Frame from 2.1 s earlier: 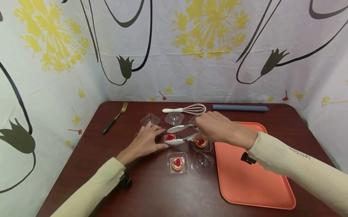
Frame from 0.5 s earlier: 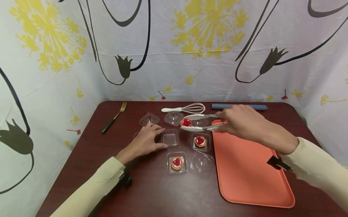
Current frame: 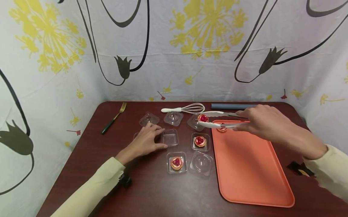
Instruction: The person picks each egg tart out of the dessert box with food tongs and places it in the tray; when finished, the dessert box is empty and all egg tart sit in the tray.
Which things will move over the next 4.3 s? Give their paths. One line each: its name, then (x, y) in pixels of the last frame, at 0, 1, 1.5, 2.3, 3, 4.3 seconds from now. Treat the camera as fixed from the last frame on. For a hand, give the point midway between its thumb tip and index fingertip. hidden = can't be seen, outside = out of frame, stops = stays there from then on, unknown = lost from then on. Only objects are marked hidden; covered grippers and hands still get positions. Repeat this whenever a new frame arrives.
white-tipped metal food tongs: (226, 120) (252, 127) (260, 132) (257, 132) (257, 132) (256, 130)
egg tart with red topping: (203, 119) (229, 124) (237, 129) (235, 129) stops
right hand: (237, 124) (263, 130) (269, 135) (267, 135) (267, 134) (267, 132)

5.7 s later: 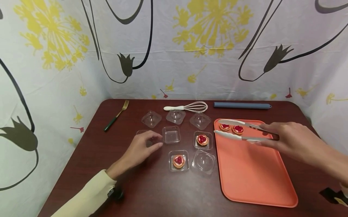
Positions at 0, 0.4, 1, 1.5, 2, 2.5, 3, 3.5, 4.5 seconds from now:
white-tipped metal food tongs: (246, 131) (239, 134) (229, 141) (220, 148) (212, 153) (207, 154) (203, 153) (200, 153) (208, 145)
egg tart with red topping: (178, 161) (178, 161) (178, 161) (178, 161) (178, 161) (178, 161) (178, 161) (180, 157) (186, 146)
left hand: (165, 141) (167, 150) (175, 157) (177, 160) (179, 158) stops
right hand: (259, 135) (252, 138) (243, 146) (234, 153) (224, 156) (220, 158) (216, 156) (216, 158) (223, 151)

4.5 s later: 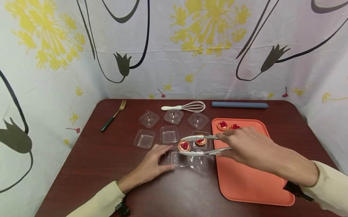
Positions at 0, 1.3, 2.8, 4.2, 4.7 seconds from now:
white-tipped metal food tongs: (206, 145) (242, 138) (274, 136) stops
egg tart with red topping: (184, 146) (216, 133) (248, 128) (248, 131) (248, 131)
right hand: (221, 151) (257, 144) (289, 141) stops

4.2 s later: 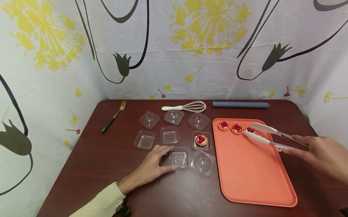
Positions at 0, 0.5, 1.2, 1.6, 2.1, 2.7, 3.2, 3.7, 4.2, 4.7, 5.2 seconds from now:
white-tipped metal food tongs: (275, 138) (275, 137) (269, 136) (264, 135) (251, 137) (237, 140) (229, 140) (227, 140) (224, 139) (222, 139) (221, 139)
left hand: (178, 157) (178, 157) (177, 151) (184, 147) (196, 145) (202, 139) stops
right hand: (291, 143) (291, 141) (284, 142) (280, 141) (265, 144) (252, 146) (244, 146) (242, 145) (238, 144) (236, 144) (235, 144)

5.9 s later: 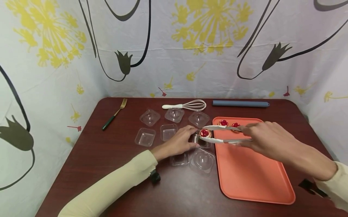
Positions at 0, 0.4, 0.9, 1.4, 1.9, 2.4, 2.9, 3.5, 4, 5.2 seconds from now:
white-tipped metal food tongs: (227, 134) (237, 134) (251, 136) (267, 136) (284, 138) (286, 139) (287, 142) (287, 142) (287, 140) (300, 138)
egg tart with red topping: (205, 133) (212, 131) (225, 129) (241, 127) (256, 127) (261, 129) (262, 131) stops
right hand: (239, 140) (249, 139) (265, 143) (283, 143) (299, 144) (302, 145) (302, 147) stops

